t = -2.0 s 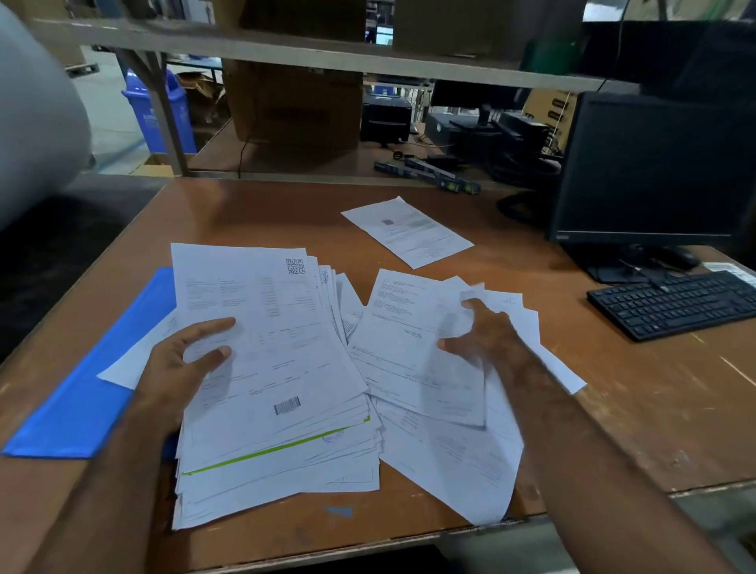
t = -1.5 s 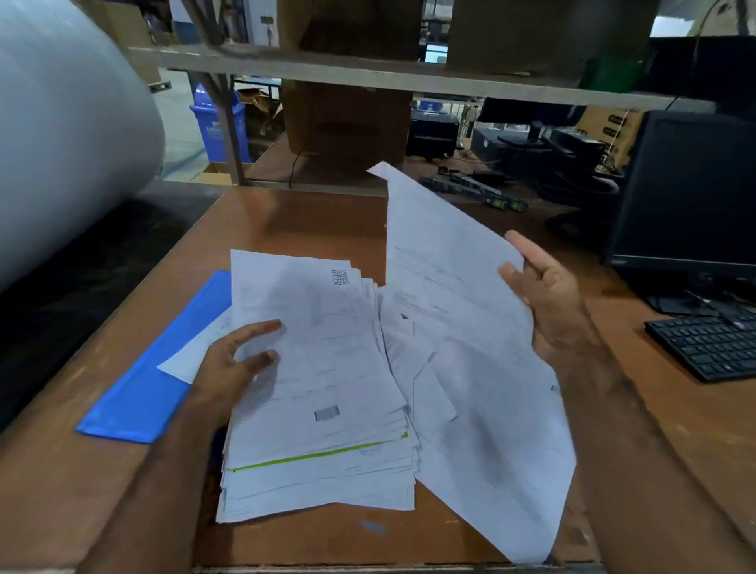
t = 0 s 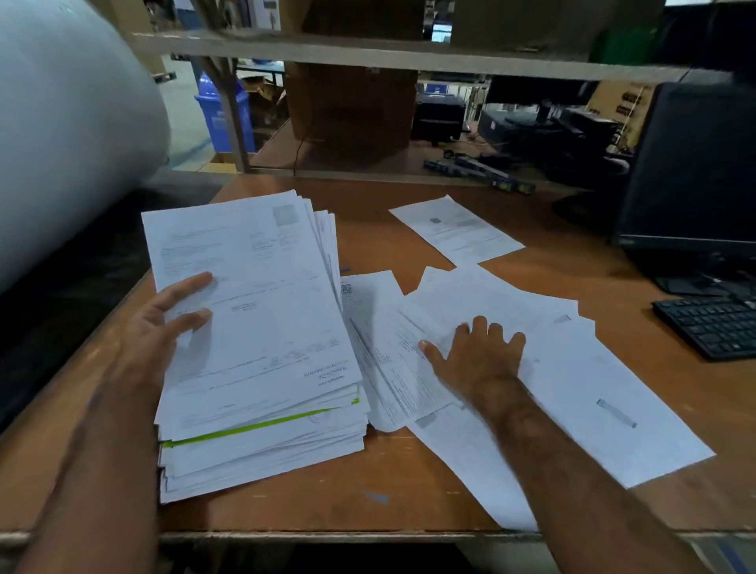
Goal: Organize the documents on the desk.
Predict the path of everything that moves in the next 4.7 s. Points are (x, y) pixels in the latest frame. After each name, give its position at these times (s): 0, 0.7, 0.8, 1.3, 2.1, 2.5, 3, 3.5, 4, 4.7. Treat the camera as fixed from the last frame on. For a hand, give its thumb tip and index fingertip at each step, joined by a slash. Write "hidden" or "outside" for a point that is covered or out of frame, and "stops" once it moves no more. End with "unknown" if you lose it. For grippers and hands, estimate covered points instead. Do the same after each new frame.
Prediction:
thick stack of documents: (257, 355) (264, 324) (272, 302) (297, 378) (302, 376) stops
printed invoice with QR code: (250, 310) (266, 272) (278, 251) (298, 332) (298, 337) (301, 337) (300, 334) hidden hidden hidden
table sheet with round stamp: (419, 355) (431, 343) (432, 342) (437, 339) (442, 328) (454, 330) (422, 233) (311, 335) (305, 337) (306, 339)
sheet with dense printed table: hidden hidden hidden hidden hidden hidden hidden (437, 311) (424, 326) (442, 282)
left hand: (211, 315)/(214, 280) (217, 280)/(219, 241) (225, 263)/(227, 224) (263, 332)/(276, 306) (260, 341)/(270, 307) (260, 342)/(271, 309) (260, 340)/(270, 307) (249, 293)/(253, 281) (251, 340)/(273, 312) (260, 335)/(273, 317)
right hand: (424, 342)/(466, 330) (424, 327)/(438, 323) (429, 332)/(440, 321) (430, 323)/(467, 295) (430, 323)/(467, 274) (472, 296)/(478, 272) (489, 196)/(494, 165) (356, 318)/(364, 286) (406, 311)/(436, 282) (482, 254)/(461, 238)

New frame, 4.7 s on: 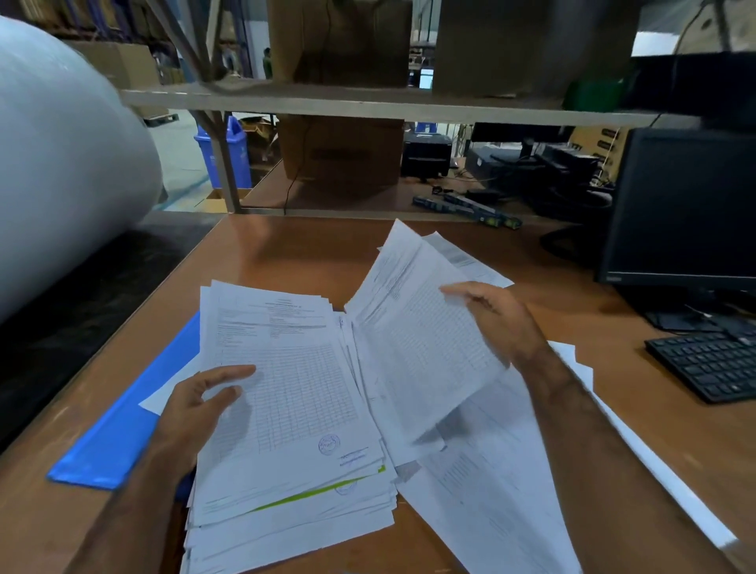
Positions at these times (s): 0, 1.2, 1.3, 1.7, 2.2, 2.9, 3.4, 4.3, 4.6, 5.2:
thick stack of documents: (287, 432) (292, 437) (290, 435) (284, 428) (198, 419) (304, 417) (300, 417) (297, 417) (299, 415) (305, 421)
sheet with dense printed table: (425, 331) (290, 389) (288, 391) (280, 386) (186, 372) (298, 379) (294, 375) (293, 376) (293, 373) hidden
sheet with table and letterhead: hidden hidden hidden hidden hidden (449, 368) (484, 385) (438, 383) (451, 327) (319, 386)
bill with centered QR code and small barcode: hidden hidden hidden hidden (355, 352) (399, 353) (428, 353) stops
left hand: (239, 388)/(253, 369) (247, 387)/(251, 356) (245, 389)/(253, 362) (234, 392)/(247, 363) (144, 394)/(147, 352) (254, 377)/(264, 347) (251, 381)/(262, 350) (252, 379)/(262, 349) (252, 378)/(263, 351) (256, 355)/(252, 325)
right hand: (467, 300)/(444, 283) (332, 404)/(345, 332) (355, 406)/(368, 346) (411, 390)/(442, 361) (309, 398)/(305, 366) (431, 372)/(422, 367) (442, 370)/(444, 360) (465, 370)/(474, 347) (478, 290)/(473, 279) (350, 381)/(366, 321)

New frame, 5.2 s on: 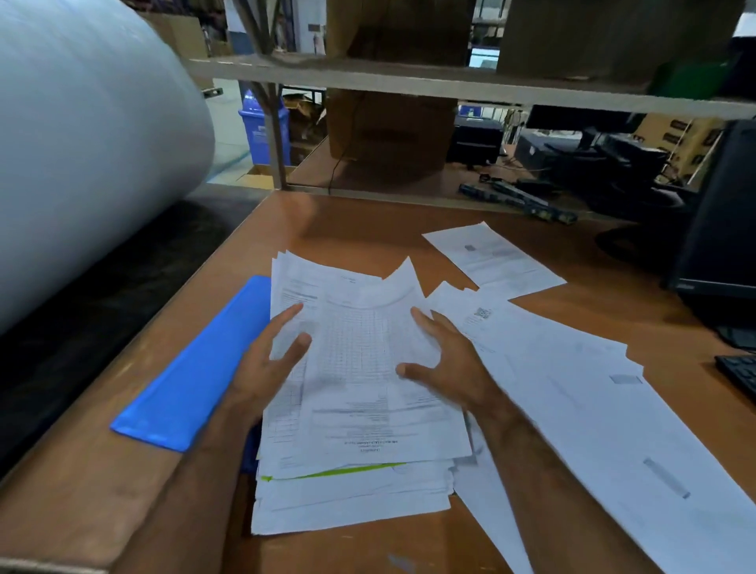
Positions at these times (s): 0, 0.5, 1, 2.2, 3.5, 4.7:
thick stack of documents: (352, 402) (345, 400) (341, 407) (339, 407) (354, 414) (364, 376)
sheet with table and letterhead: (366, 369) (347, 364) (344, 368) (339, 368) hidden hidden
bill with centered QR code and small barcode: (478, 349) (469, 365) (465, 361) (433, 337) (364, 357) (369, 352)
certificate sheet with QR code: (494, 260) (494, 260) (494, 260) (494, 260) (494, 260) (466, 251)
left hand: (309, 333)/(304, 302) (294, 358)/(316, 336) (305, 358)/(316, 336) (304, 357)/(314, 335) (321, 334)/(317, 297) (325, 356)/(342, 327)
right hand: (397, 367)/(415, 308) (446, 389)/(465, 350) (473, 386)/(481, 351) (451, 342)/(473, 325) (393, 381)/(416, 316) (484, 271)/(489, 265)

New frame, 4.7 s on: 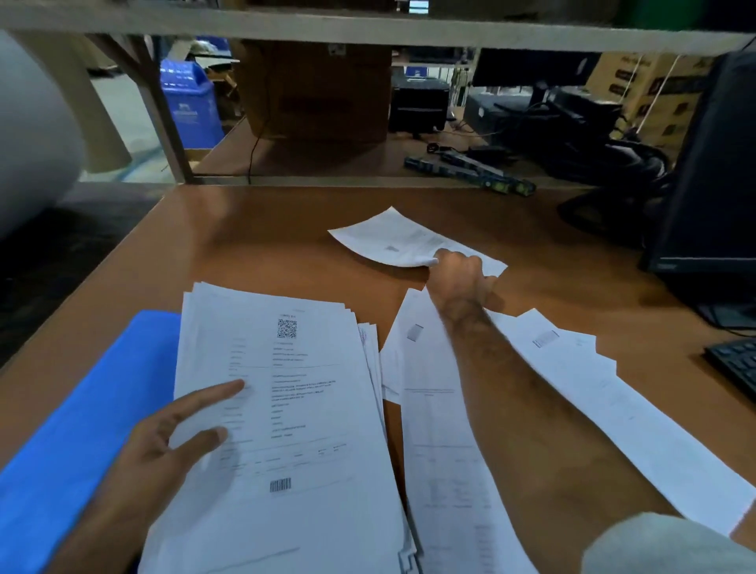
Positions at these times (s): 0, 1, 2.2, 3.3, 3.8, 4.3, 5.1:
thick stack of documents: (283, 450) (280, 500) (284, 477) (281, 483) (287, 482) (286, 480) (278, 481)
bill with centered QR code and small barcode: (283, 420) (264, 425) hidden hidden hidden hidden hidden
certificate sheet with QR code: (413, 245) (310, 428) (281, 437) (277, 444) (281, 445) (278, 449) (266, 444)
invoice with barcode and QR code: (461, 432) (461, 432) (476, 426) (493, 368) (470, 386) (446, 399) (417, 363)
left hand: (225, 431)/(243, 388) (204, 446)/(223, 381) (212, 425)/(237, 391) (218, 439)/(235, 399) stops
right hand: (437, 268)/(442, 259) (344, 448)/(361, 377) (412, 415)/(449, 367) (593, 377)/(580, 375) (379, 489)/(412, 441) (423, 444)/(458, 382) (503, 377)/(488, 344)

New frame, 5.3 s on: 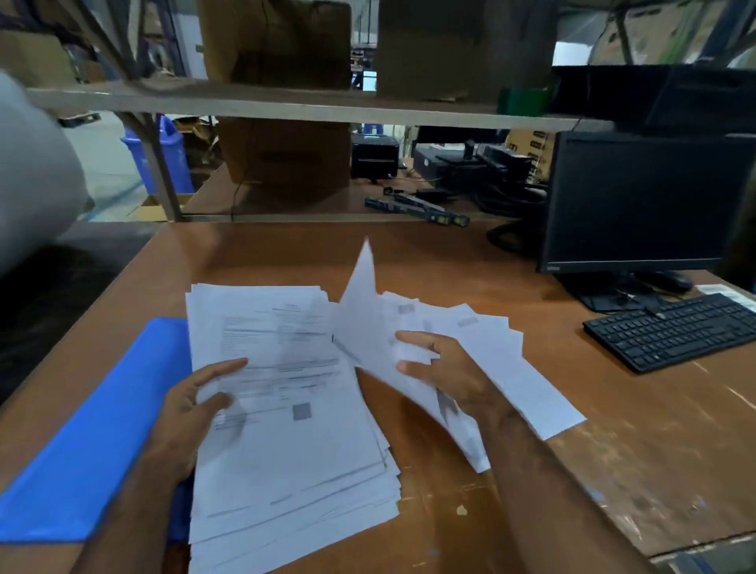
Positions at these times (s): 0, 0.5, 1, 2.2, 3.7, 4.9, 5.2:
thick stack of documents: (283, 428) (294, 438) (286, 437) (290, 433) (295, 437) (299, 432) (298, 440)
invoice with barcode and QR code: (390, 343) (292, 386) (284, 394) (288, 396) (291, 408) hidden hidden
invoice with barcode and QR code: (520, 379) (520, 379) (512, 397) (441, 362) (432, 305) (301, 393) (297, 404)
invoice with barcode and large QR code: hidden hidden (406, 339) (406, 339) (406, 339) (461, 366) (458, 368)
left hand: (236, 399)/(249, 361) (242, 369)/(233, 333) (249, 390)/(250, 355) (254, 396)/(251, 359) (259, 400)/(262, 363) (247, 396)/(263, 374) (245, 396)/(259, 373)
right hand: (398, 361)/(396, 332) (336, 382)/(333, 333) (412, 383)/(434, 353) (440, 354)/(470, 367) (472, 288)/(471, 263) (400, 373)/(414, 348) (409, 376)/(416, 376)

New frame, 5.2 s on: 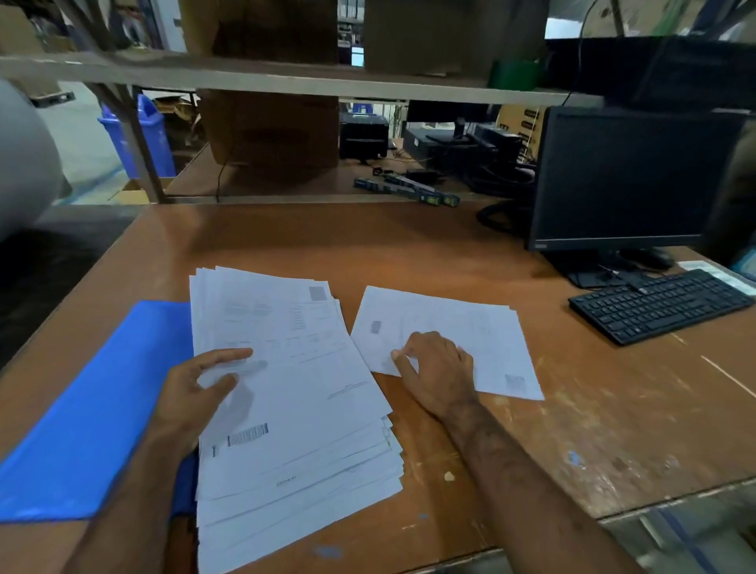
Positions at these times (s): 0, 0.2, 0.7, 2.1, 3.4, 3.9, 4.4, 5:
invoice with barcode and large QR code: (446, 343) (443, 351) (481, 354) (406, 227) (292, 378) stops
pale printed form: hidden (414, 324) (414, 324) (414, 324) (470, 380) (478, 352) (462, 344) (436, 363)
left hand: (235, 375)/(248, 352) (235, 376)/(248, 354) (234, 376)/(248, 353) (241, 376)/(248, 345) (256, 378)/(246, 342) stops
right hand: (398, 352)/(406, 353) (405, 356)/(413, 341) (409, 348)/(437, 331) (459, 246)/(455, 220) (383, 359)/(415, 332) (420, 356)/(419, 341) (419, 349)/(414, 328) (427, 344)/(461, 316)

